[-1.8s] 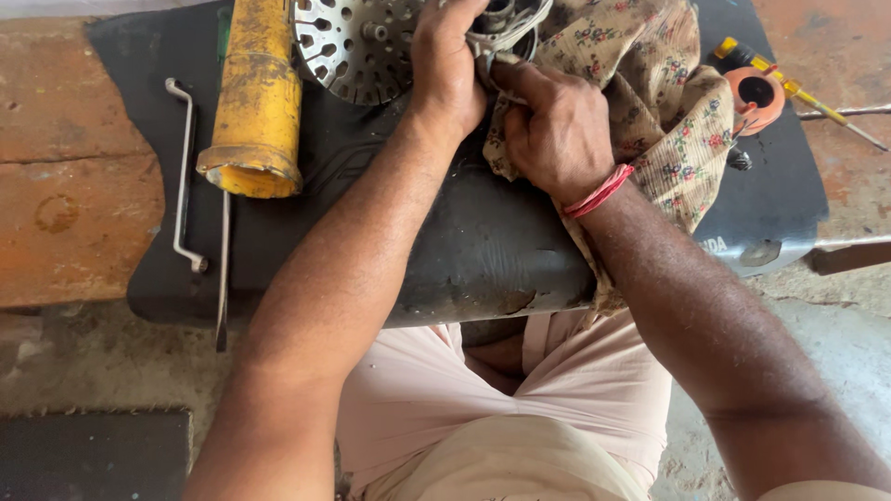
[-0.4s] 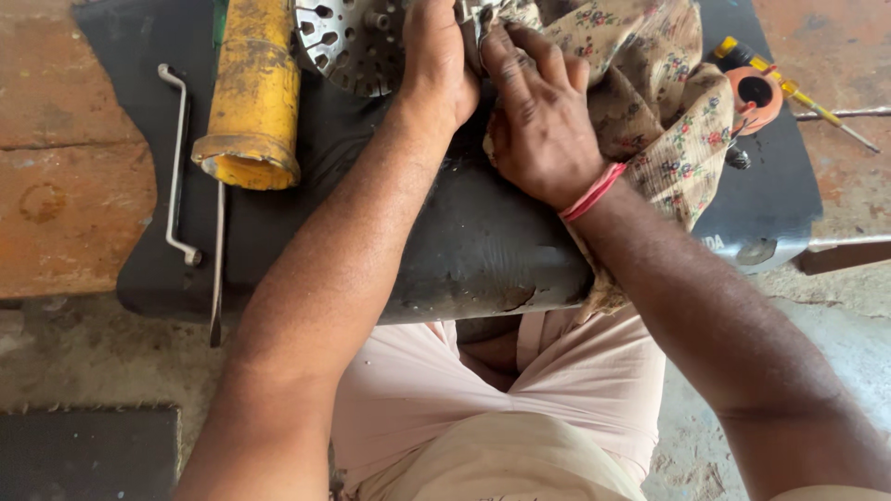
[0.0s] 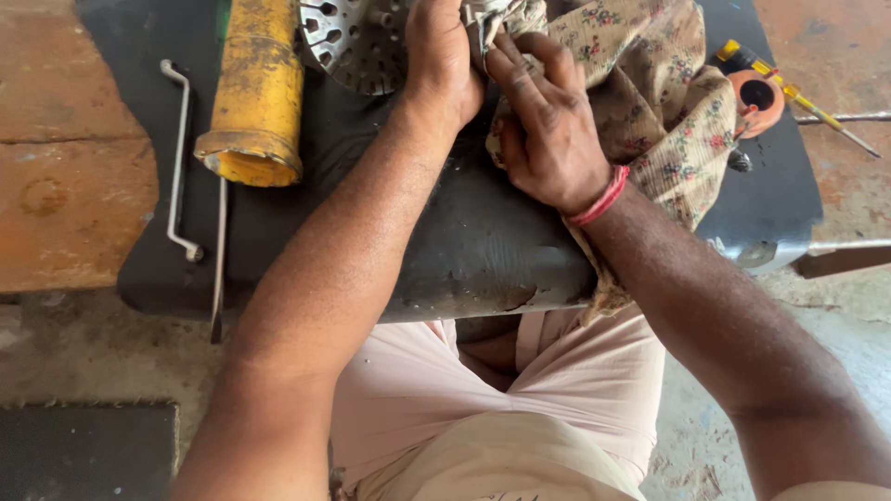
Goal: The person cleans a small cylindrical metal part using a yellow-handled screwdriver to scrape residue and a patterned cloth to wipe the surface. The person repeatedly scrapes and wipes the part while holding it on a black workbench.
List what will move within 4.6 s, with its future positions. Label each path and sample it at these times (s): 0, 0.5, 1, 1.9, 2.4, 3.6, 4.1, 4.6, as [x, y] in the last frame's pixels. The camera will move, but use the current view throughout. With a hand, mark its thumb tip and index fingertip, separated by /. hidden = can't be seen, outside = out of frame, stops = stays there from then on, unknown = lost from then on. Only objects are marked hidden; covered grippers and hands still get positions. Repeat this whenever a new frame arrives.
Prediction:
small cylindrical metal housing: [480, 21] [476, 29] [481, 27] [484, 35] [500, 33] [554, 32] [561, 34] [517, 24]
beige floral patterned cloth: [640, 100] [633, 101] [617, 108] [631, 102] [633, 102] [636, 118] [638, 117] [606, 109]
left hand: outside outside outside outside outside [564, 3]/[540, 2] [590, 36]/outside outside
right hand: [515, 117]/[495, 43] [510, 105]/[500, 35] [616, 59]/outside [511, 113]/[506, 35] [547, 80]/[540, 60] [566, 39]/[565, 15] [571, 49]/[558, 49] [584, 35]/[595, 37]

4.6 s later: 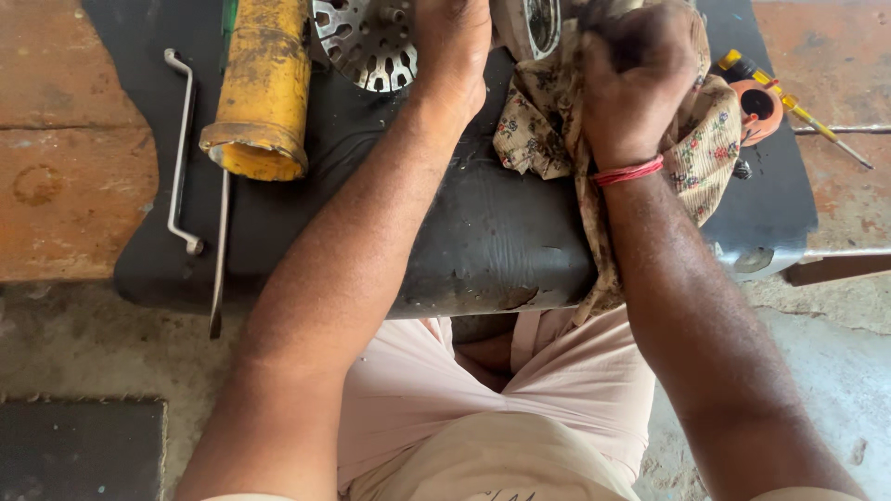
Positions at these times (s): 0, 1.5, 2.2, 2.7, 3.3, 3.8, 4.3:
small cylindrical metal housing: [526, 22] [554, 40] [568, 28] [514, 19] [554, 29] [575, 43] [540, 11]
beige floral patterned cloth: [613, 111] [636, 114] [642, 112] [605, 110] [632, 119] [646, 113] [606, 107]
left hand: outside outside [599, 23]/outside outside outside [579, 16]/[565, 5] outside
right hand: [593, 36]/[605, 39] [560, 47]/[582, 51] [583, 60]/[568, 55] [596, 27]/[627, 28] [580, 28]/[585, 27] [560, 48]/[560, 43] [601, 35]/[612, 21]

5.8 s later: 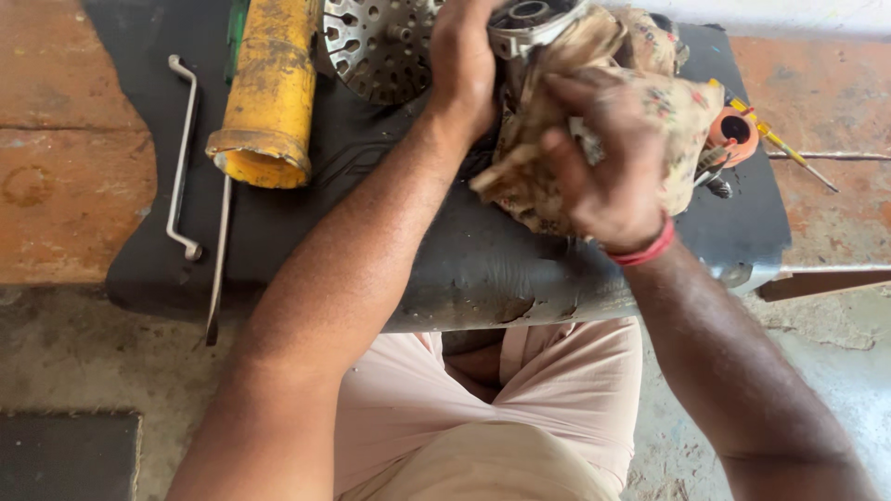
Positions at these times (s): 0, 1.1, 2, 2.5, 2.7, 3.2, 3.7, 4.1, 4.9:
small cylindrical metal housing: [529, 28] [547, 56] [532, 55] [533, 51] [537, 53] [538, 65] [520, 81] stops
beige floral patterned cloth: [606, 118] [608, 125] [601, 116] [582, 122] stops
yellow-handled screwdriver: [766, 131] [766, 131] [766, 131] [766, 131] [761, 127] [787, 145] [593, 218] [682, 233] [608, 154]
left hand: outside outside outside outside/[505, 8] outside/[509, 7] [506, 10]/[520, 11] [558, 48]/[523, 4] [556, 41]/[534, 5] [567, 53]/[535, 47]
right hand: [553, 127]/[565, 77] [534, 158]/[524, 108] [781, 31]/[767, 4] [801, 99]/[811, 82] [781, 141]/[788, 134] [722, 105]/[751, 98] [587, 176]/[585, 161] [668, 167]/[677, 165] [571, 130]/[574, 129]

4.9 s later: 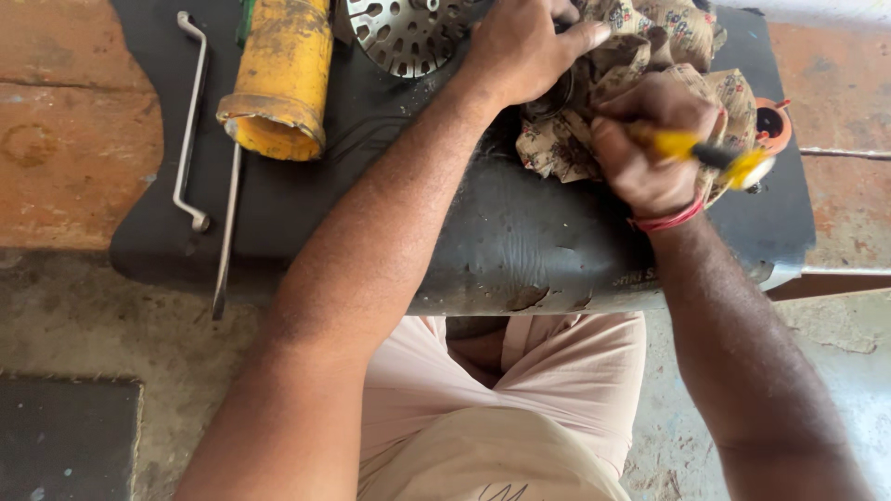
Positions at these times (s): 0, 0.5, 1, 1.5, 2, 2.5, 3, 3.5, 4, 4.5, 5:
yellow-handled screwdriver: [661, 142] [665, 130] [674, 129] [668, 128] [675, 129] [675, 135] [652, 143] [681, 129] [664, 145] [660, 149] [757, 139]
left hand: [601, 35]/[566, 27] [598, 35]/[570, 27] [593, 31]/[574, 34] [592, 33]/[574, 31] [597, 38]/[573, 31] [578, 33]/[564, 36] [588, 39]/[579, 23] [565, 37]/[556, 36] [566, 36]/[558, 30] [568, 33]/[562, 21] [573, 32]/[568, 14]
right hand: [604, 116]/[607, 116] [610, 102]/[616, 102] [610, 98]/[621, 104] [609, 95]/[618, 108] [615, 94]/[622, 100] [609, 98]/[619, 106] [606, 105]/[617, 116] [617, 96]/[625, 110] [590, 107]/[601, 120] [595, 109]/[602, 116] [695, 93]/[691, 115]

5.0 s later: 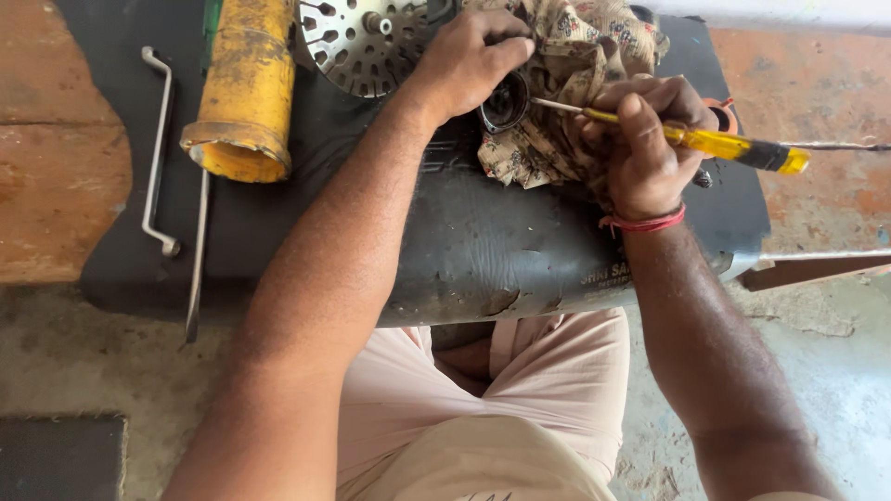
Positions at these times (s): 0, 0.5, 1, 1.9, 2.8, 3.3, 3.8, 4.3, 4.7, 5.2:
yellow-handled screwdriver: [671, 134] [622, 260] [701, 198] [568, 130] [572, 124] [601, 111] [624, 215] [754, 248] [567, 182] [544, 196]
left hand: [523, 48]/[519, 32] [525, 45]/[515, 30] [526, 41]/[524, 37] [505, 39]/[524, 36] [504, 42]/[518, 44] [504, 39]/[508, 51] [502, 44]/[520, 41] [518, 62]/[522, 42] [520, 72]/[524, 18] [508, 73]/[497, 50]
right hand: [632, 96]/[633, 117] [596, 223]/[604, 221] [635, 153]/[649, 151] [525, 102]/[533, 90] [531, 102]/[544, 96] [554, 91]/[558, 94] [588, 156]/[600, 149] [692, 197]/[699, 187] [540, 147]/[554, 141] [518, 157]/[525, 143]

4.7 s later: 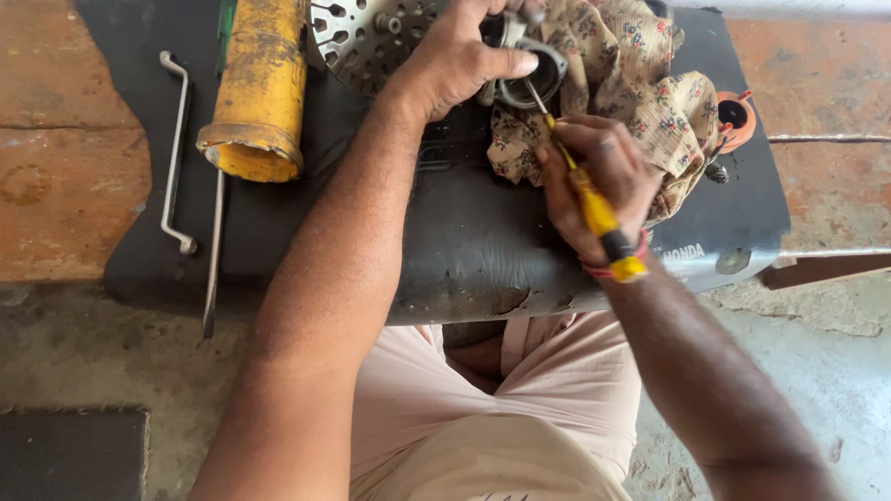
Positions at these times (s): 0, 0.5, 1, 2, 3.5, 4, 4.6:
small cylindrical metal housing: [522, 70] [521, 77] [493, 72] [496, 89] [504, 83] [499, 84] [510, 77]
yellow-handled screwdriver: [579, 181] [556, 194] [558, 184] [579, 166] [591, 162] [593, 148] [551, 188]
left hand: [531, 68]/[536, 13] [520, 69]/[508, 45] [481, 76]/[471, 29] [482, 89]/[482, 37] [490, 79]/[486, 34] stops
right hand: [551, 145]/[566, 139] [529, 155]/[535, 141] [525, 157]/[528, 137] [537, 133]/[539, 118] [542, 129]/[546, 114] [549, 125]/[552, 114] [526, 152]/[522, 132]

